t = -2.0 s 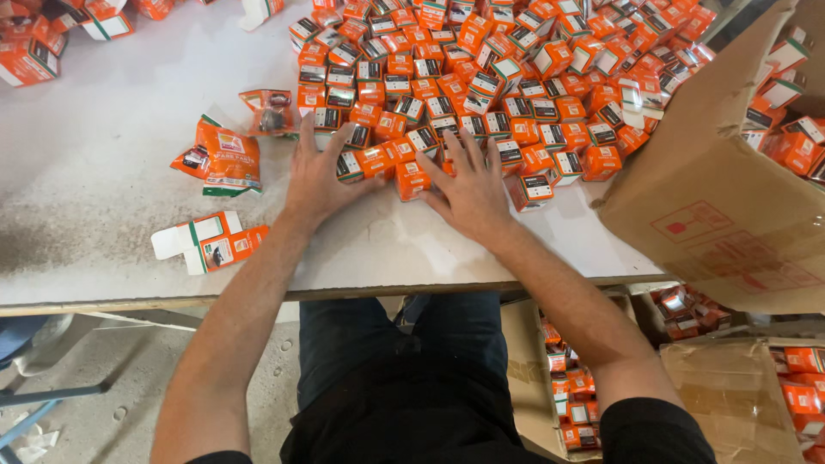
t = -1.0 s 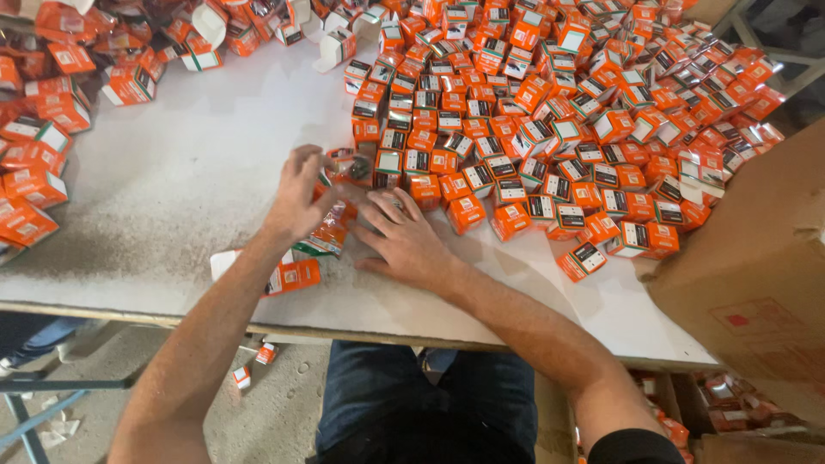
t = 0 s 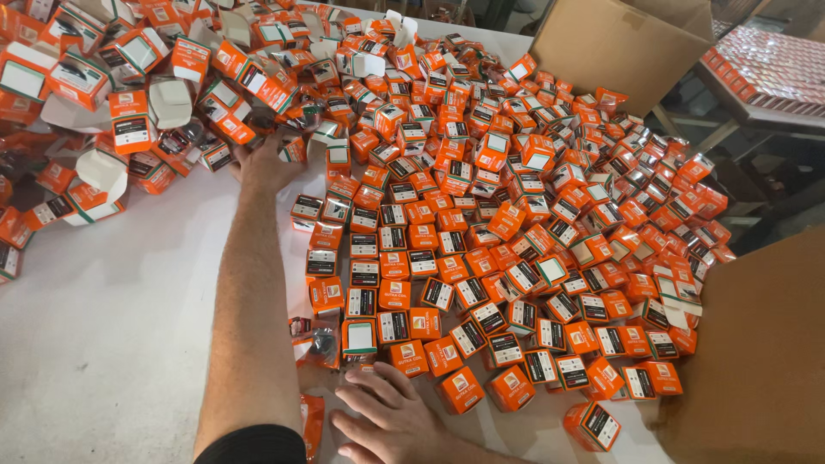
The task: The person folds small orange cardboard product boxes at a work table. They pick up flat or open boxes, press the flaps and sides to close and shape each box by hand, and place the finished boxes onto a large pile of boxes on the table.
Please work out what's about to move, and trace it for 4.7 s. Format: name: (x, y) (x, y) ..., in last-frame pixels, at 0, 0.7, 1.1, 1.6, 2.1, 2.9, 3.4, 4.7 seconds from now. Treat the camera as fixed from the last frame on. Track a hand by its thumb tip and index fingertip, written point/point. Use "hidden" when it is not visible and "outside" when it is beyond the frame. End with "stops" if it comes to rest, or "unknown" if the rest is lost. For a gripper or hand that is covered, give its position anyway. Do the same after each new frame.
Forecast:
orange plastic parts pouch: (311, 423) (311, 423) (303, 439) outside outside outside outside outside
small orange product box: (291, 148) (263, 331) outside outside outside outside outside outside
left hand: (313, 168)/(289, 122) (226, 344)/(250, 302) outside/(184, 450) outside/(367, 443) outside outside/(429, 441) outside/(439, 442) outside
right hand: (342, 449)/(337, 417) (342, 405)/(345, 373) (295, 453)/(295, 427) (473, 443)/(452, 428) outside/(459, 458) outside outside outside

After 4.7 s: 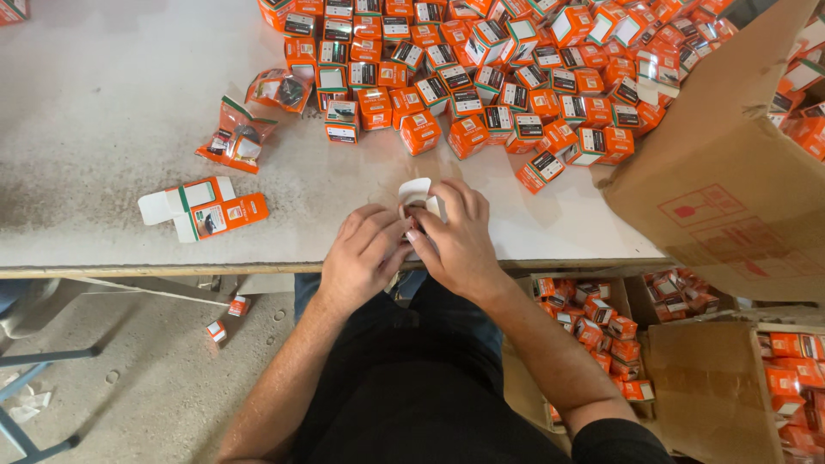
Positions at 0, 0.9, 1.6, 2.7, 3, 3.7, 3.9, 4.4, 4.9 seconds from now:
orange and clear parts pouch with green edge: (237, 137) (237, 137) (237, 137) (237, 137) (230, 157) (243, 147) (291, 166) (417, 217) (439, 216)
small orange product box: (414, 217) (414, 228) (440, 173) (449, 156) stops
small orange product box with green stripe: outside outside outside outside outside outside (236, 61) (386, 213) (401, 209)
small orange box with long open flap: hidden hidden hidden hidden hidden outside (151, 42) (347, 128) (419, 58)
left hand: (409, 248)/(406, 220) (402, 247)/(391, 222) (391, 231)/(398, 188) outside outside outside (210, 76)/(202, 62) (378, 168)/(383, 138) (382, 36)/(387, 4)
right hand: (413, 235)/(413, 213) (418, 251)/(413, 226) (445, 196)/(442, 173) (305, 199)/(286, 159) (236, 181)/(223, 136) (250, 182)/(223, 163) (300, 212)/(295, 203) (395, 205)/(393, 190) (419, 200)/(422, 181)

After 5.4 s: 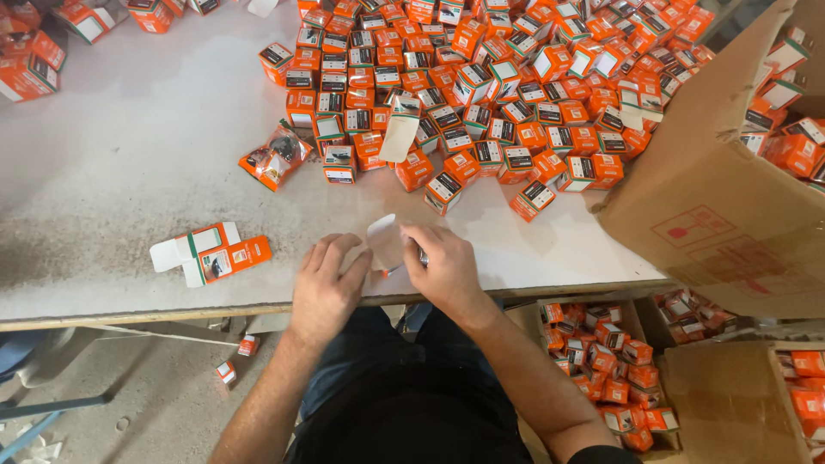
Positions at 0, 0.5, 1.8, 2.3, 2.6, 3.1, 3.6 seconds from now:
small orange product box with green stripe: (388, 249) (399, 248) (402, 259) (406, 254) (410, 254) (409, 264) (407, 264)
left hand: (363, 275)/(368, 249) (400, 272)/(392, 230) (412, 285)/(408, 245) (403, 285)/(408, 256) (403, 280)/(407, 258) (413, 282)/(400, 266) (413, 284)/(401, 261)
right hand: (406, 241)/(404, 230) (406, 242)/(412, 221) (429, 267)/(418, 250) (415, 274)/(413, 245) (422, 265)/(432, 228) (424, 267)/(424, 234) (422, 271)/(415, 257)

